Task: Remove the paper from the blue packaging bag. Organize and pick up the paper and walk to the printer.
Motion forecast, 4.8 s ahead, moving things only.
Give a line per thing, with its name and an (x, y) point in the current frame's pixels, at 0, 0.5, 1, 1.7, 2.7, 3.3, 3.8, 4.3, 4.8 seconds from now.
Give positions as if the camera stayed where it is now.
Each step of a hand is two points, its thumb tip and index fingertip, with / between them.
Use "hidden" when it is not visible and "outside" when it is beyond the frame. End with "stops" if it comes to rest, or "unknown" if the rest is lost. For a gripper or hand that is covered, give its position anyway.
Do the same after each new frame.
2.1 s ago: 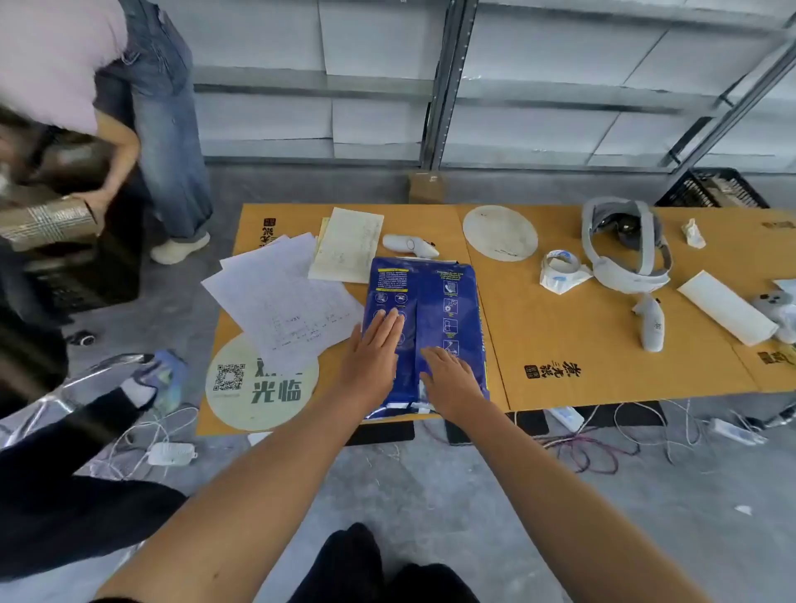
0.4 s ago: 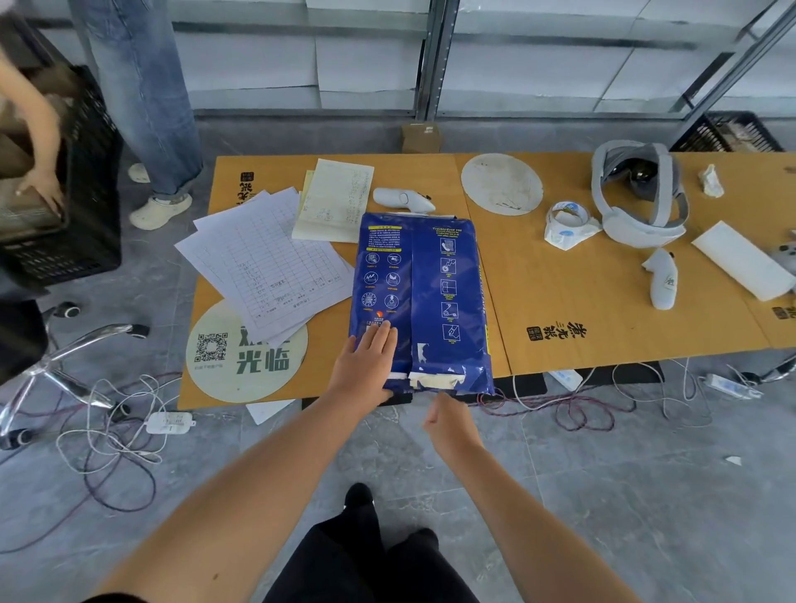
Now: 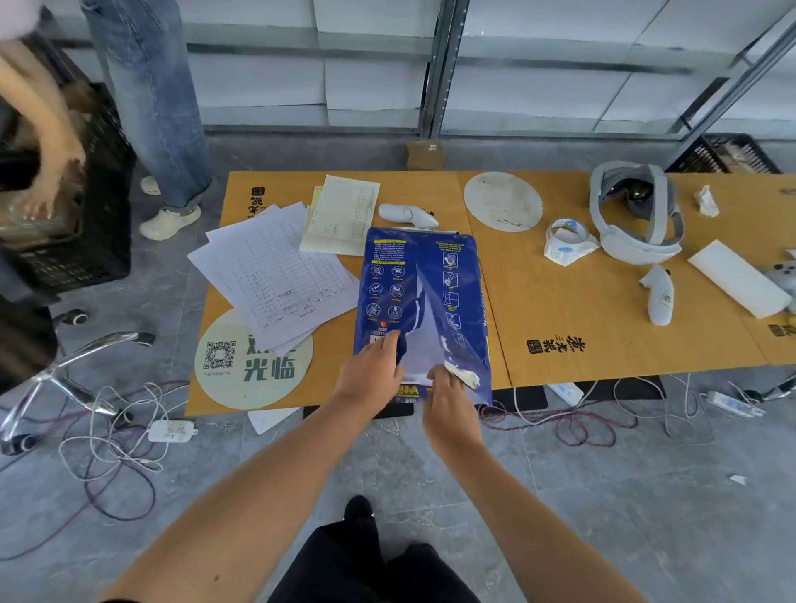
blue paper packaging bag: (423, 313) (421, 303) (421, 298) (421, 300) (421, 297) (419, 289) stops
stack of white printer paper: (423, 351) (423, 351) (423, 351) (431, 336) (431, 329) (436, 339) (427, 352) (423, 351) (422, 360)
left hand: (398, 360)/(395, 332) (350, 358)/(369, 337) (365, 354)/(378, 343) (375, 372)/(380, 344) (363, 379)/(366, 367) (370, 376)/(370, 380) (378, 408)/(372, 376) (366, 374)/(348, 376) (370, 371)/(362, 375)
right hand: (436, 390)/(429, 375) (460, 350)/(462, 326) (478, 346)/(469, 347) (468, 375)/(465, 353) (479, 362)/(467, 351) (486, 356)/(480, 363) (474, 377)/(485, 376) (469, 377)/(493, 372) (467, 386)/(470, 380)

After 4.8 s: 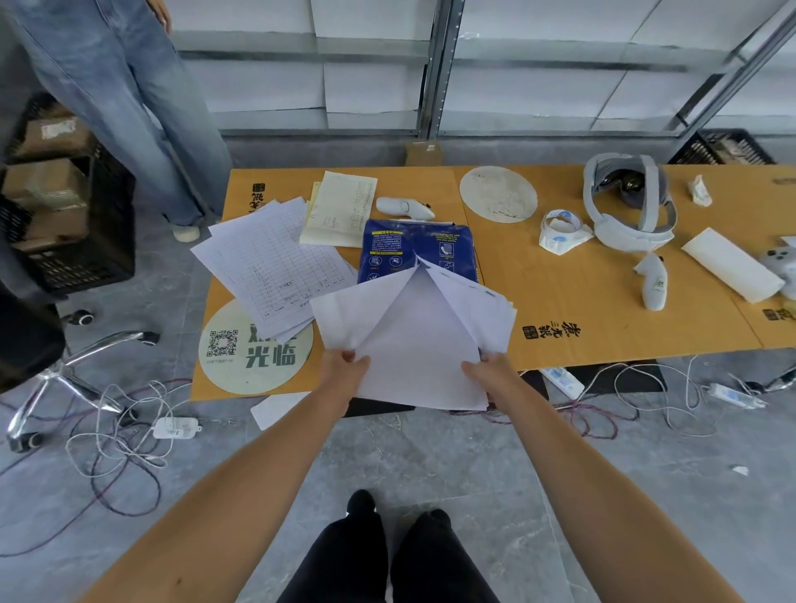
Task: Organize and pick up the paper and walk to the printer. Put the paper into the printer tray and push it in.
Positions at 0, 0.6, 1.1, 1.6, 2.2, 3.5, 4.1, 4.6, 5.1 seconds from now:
stack of white printer paper: (418, 341) (418, 361) (426, 408) (439, 485) (480, 565) hidden hidden hidden hidden
left hand: (369, 356)/(361, 359) (363, 374)/(365, 363) (375, 414)/(375, 397) (372, 489)/(380, 479) (394, 503)/(401, 465) unknown
right hand: (463, 370)/(466, 365) (470, 384)/(465, 372) (485, 410)/(477, 396) (512, 488)/(505, 458) outside unknown

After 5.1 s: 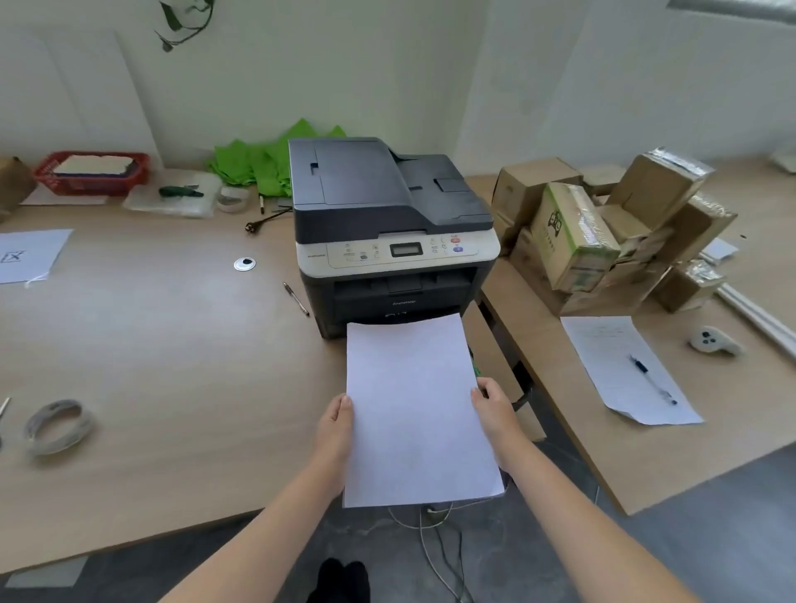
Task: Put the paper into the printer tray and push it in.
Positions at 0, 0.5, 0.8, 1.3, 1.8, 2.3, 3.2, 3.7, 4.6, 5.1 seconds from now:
stack of white printer paper: (417, 409) (406, 329) (422, 321) (443, 301) (449, 295) (454, 300) (448, 309) (451, 309) (460, 307) (460, 307)
left hand: (349, 398)/(367, 402) (363, 373)/(380, 378) (372, 370)/(379, 371) (372, 344)/(373, 347) (370, 347)/(376, 350) (371, 354)/(379, 360) (383, 362)/(365, 346) (384, 389)/(375, 355) (361, 379)/(358, 385) (369, 384)/(362, 382)
right hand: (473, 389)/(463, 387) (469, 352)/(462, 358) (469, 348)/(464, 350) (460, 334)/(452, 336) (448, 347)/(446, 330) (454, 361)/(451, 343) (449, 361)/(452, 335) (448, 370)/(454, 337) (472, 346)/(472, 349) (472, 366)/(474, 364)

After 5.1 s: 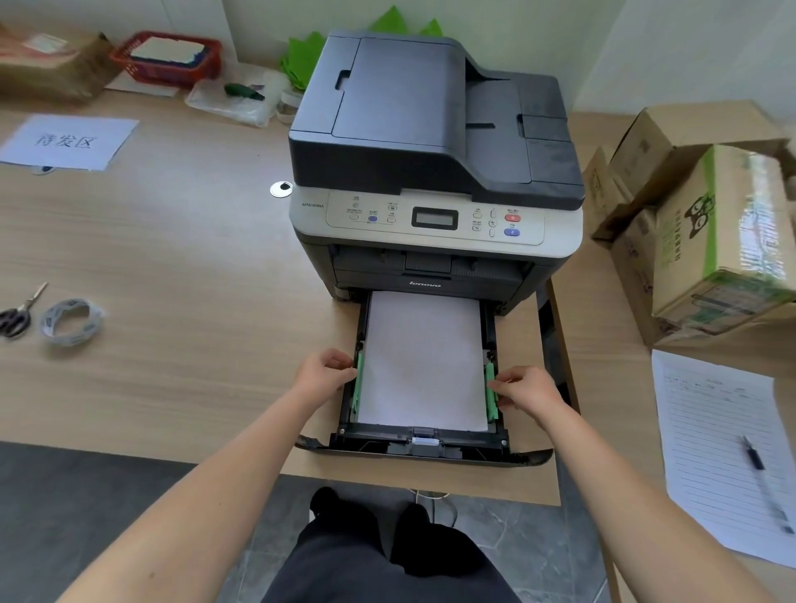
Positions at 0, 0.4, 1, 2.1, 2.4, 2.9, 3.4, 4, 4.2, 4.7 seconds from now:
black printer paper tray: (424, 385) (424, 385) (424, 385) (443, 379) (434, 352) (432, 322) (434, 289) (437, 263) (437, 259) (446, 286)
left hand: (355, 371)/(350, 366) (360, 374)/(352, 367) (363, 360)/(354, 357) (317, 397)/(322, 406) (318, 367)/(313, 365) (364, 360)/(329, 347) (378, 338)/(315, 303) (391, 326)/(319, 287) (391, 327)/(320, 292) (376, 309)/(346, 275)
right hand: (491, 386)/(498, 381) (489, 386)/(493, 382) (495, 368)/(495, 374) (521, 409)/(509, 419) (509, 375)/(509, 374) (544, 370)/(528, 373) (477, 334)/(517, 318) (481, 333)/(536, 298) (479, 336)/(537, 298) (466, 314)/(505, 312)

